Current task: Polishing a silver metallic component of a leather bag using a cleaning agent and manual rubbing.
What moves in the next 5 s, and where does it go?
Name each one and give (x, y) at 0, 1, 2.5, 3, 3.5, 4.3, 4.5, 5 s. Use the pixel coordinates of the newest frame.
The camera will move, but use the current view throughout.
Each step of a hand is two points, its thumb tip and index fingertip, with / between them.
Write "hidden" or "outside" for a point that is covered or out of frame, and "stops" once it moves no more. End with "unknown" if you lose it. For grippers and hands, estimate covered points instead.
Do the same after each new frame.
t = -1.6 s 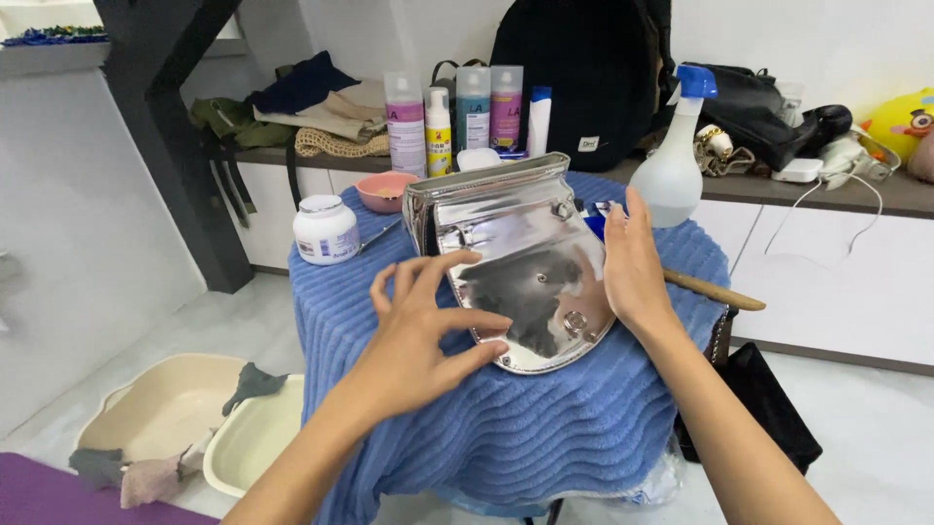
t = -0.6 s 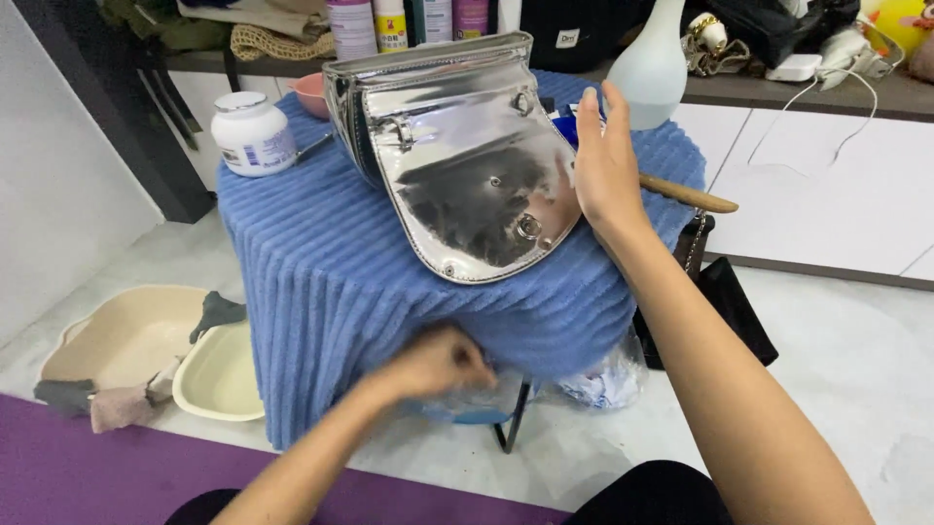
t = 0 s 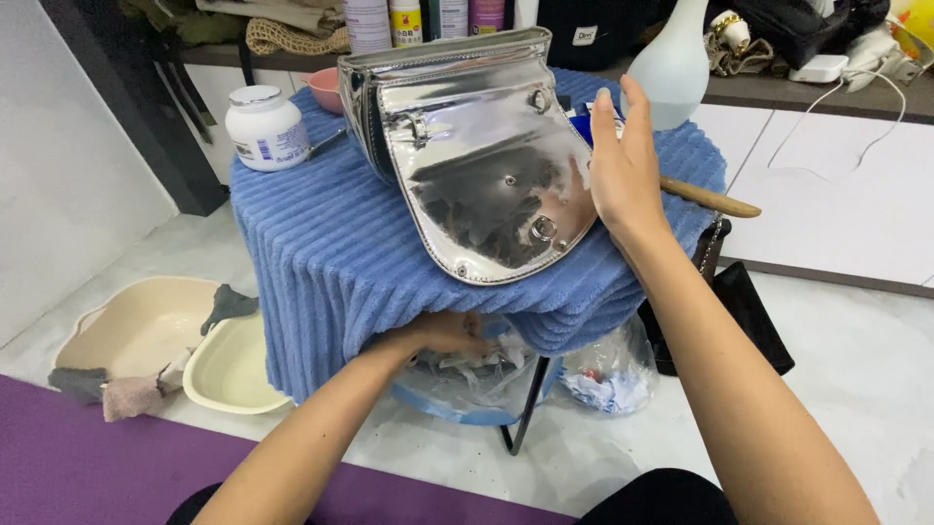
silver metallic handbag: (473, 150) (473, 150) (473, 150) (466, 153) (456, 147) (453, 154) (458, 148) (483, 145)
left hand: (492, 350)/(473, 343) (462, 443)/(489, 391) (340, 329)/(335, 351) (416, 112)/(389, 65) (369, 90)/(390, 91) (357, 77)/(388, 81) (358, 76)/(387, 84) (385, 101)/(391, 81)
right hand: (607, 94)/(626, 76) (594, 105)/(629, 82) (590, 104)/(612, 82) (487, 100)/(518, 45) (466, 111)/(503, 64) (441, 112)/(461, 9) (414, 228)/(401, 139) (274, 74)/(208, 21)

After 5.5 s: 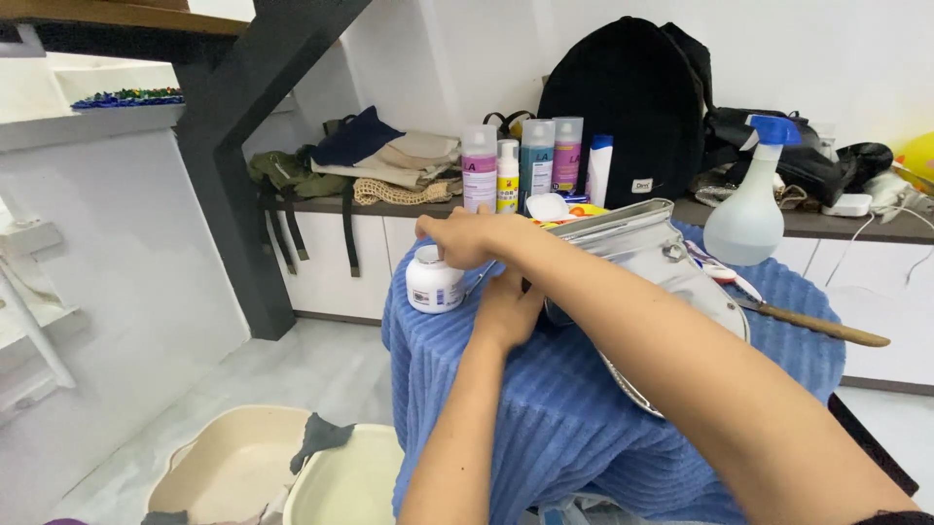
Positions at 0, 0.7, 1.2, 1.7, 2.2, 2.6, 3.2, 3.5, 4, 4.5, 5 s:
silver metallic handbag: (642, 284) (646, 286) (634, 292) (634, 292) (628, 300) stops
left hand: (546, 268)/(537, 252) (540, 269)/(540, 269) (556, 256)/(540, 285) (555, 254)/(541, 271) (562, 248)/(548, 269) stops
right hand: (467, 252)/(428, 232) (451, 255)/(424, 233) (470, 242)/(430, 218) (465, 244)/(430, 216) (671, 322)/(633, 320) (665, 394)/(624, 364) (671, 433)/(659, 354) (669, 406)/(666, 321) (596, 368)/(587, 269) (639, 309)/(618, 253) (648, 273)/(662, 252)

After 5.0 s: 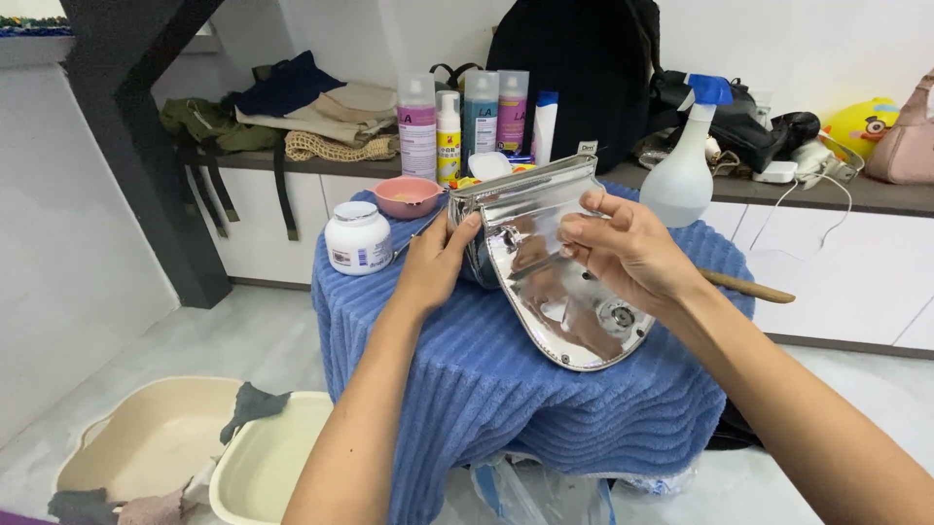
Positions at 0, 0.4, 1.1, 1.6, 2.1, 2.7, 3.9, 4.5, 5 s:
left hand: (480, 207)/(477, 225) (482, 206)/(477, 224) (482, 204)/(478, 219) (485, 210)/(480, 225) (481, 205)/(478, 217) (481, 209)/(476, 202) (485, 210)/(479, 224) stops
right hand: (567, 229)/(582, 207) (572, 230)/(581, 207) (530, 168)/(509, 200) (571, 278)/(540, 224) (571, 293)/(532, 225) (557, 298)/(528, 215) (543, 211)/(541, 216) (541, 177)/(527, 210) (525, 201)/(517, 206)

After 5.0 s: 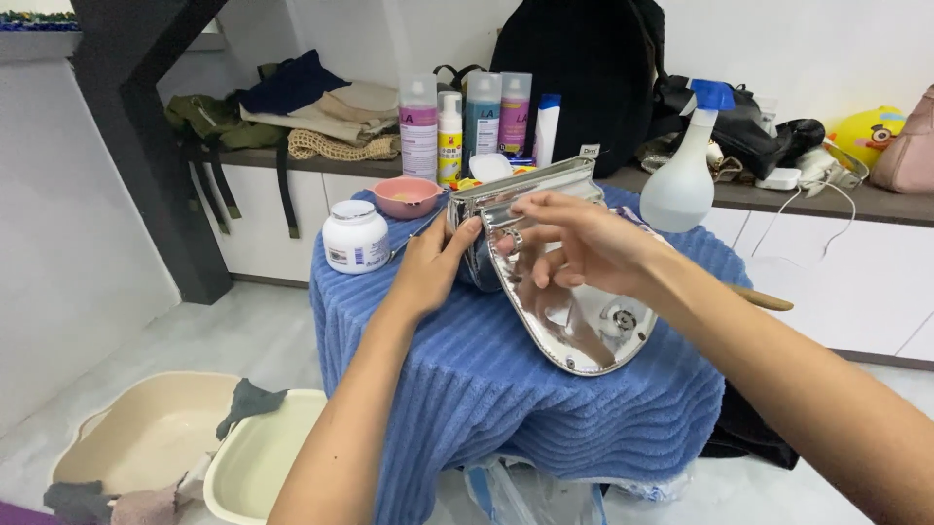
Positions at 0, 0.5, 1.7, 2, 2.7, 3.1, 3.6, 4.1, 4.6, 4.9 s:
right hand: (519, 204)/(513, 209) (539, 219)/(550, 217) (510, 262)/(530, 229) (501, 226)/(528, 223) (509, 256)/(539, 228) (513, 250)/(538, 233) (500, 240)/(544, 223) (571, 189)/(595, 178) (610, 163)/(595, 180) (588, 196)/(589, 178)

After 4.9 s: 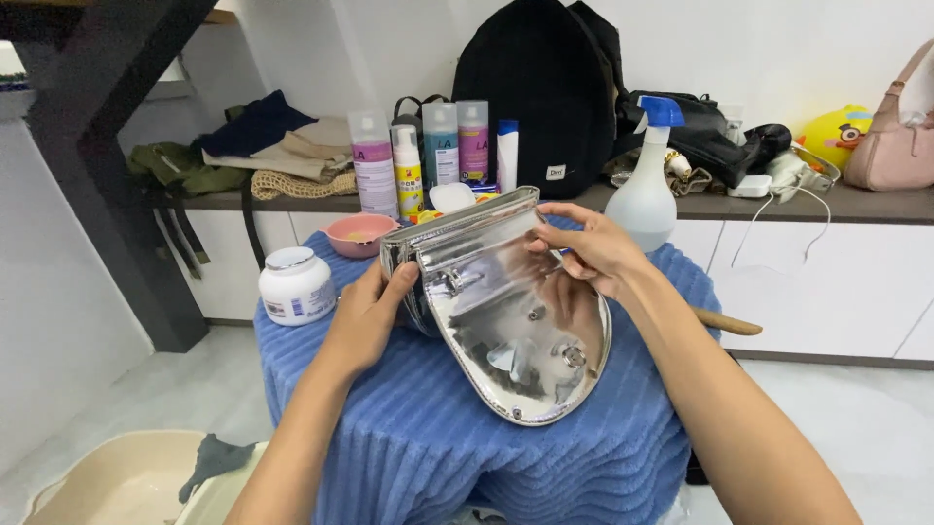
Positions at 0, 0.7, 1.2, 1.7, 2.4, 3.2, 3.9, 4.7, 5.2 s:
right hand: (536, 229)/(540, 209) (544, 262)/(546, 231) (532, 253)/(545, 227) (538, 246)/(549, 230) (560, 236)/(592, 232) (521, 316)/(532, 273) (528, 391)/(491, 325) (536, 489)/(533, 373) (574, 497)/(573, 407)

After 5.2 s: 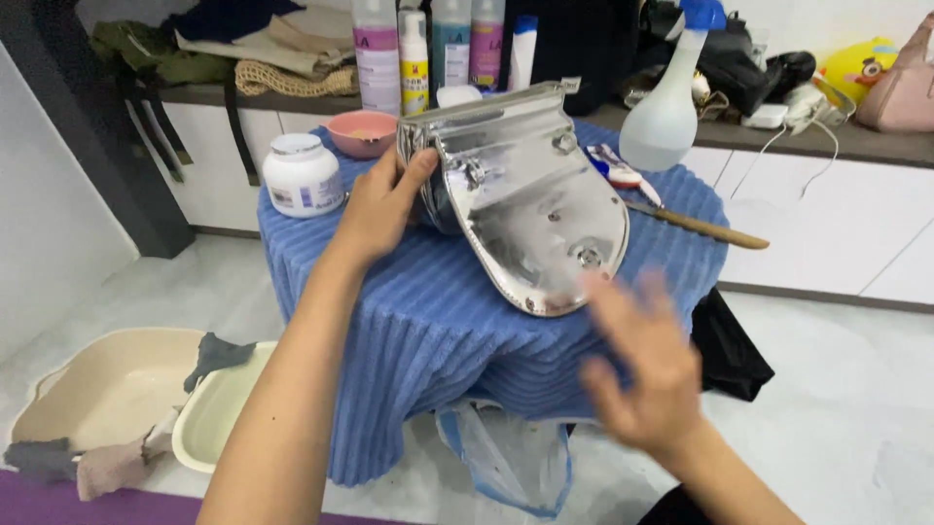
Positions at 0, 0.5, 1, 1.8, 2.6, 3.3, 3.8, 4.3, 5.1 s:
left hand: (430, 152)/(430, 168) (431, 153)/(430, 170) (430, 152)/(436, 145) (431, 150)/(435, 149) (436, 141)/(423, 174) stops
right hand: (587, 368)/(592, 292) (523, 393)/(545, 317) (591, 284)/(603, 228) (602, 298)/(610, 186) (629, 207)/(571, 209) (614, 226)/(632, 193) (609, 228)/(658, 212) (618, 222)/(653, 206) (630, 204)/(630, 216)

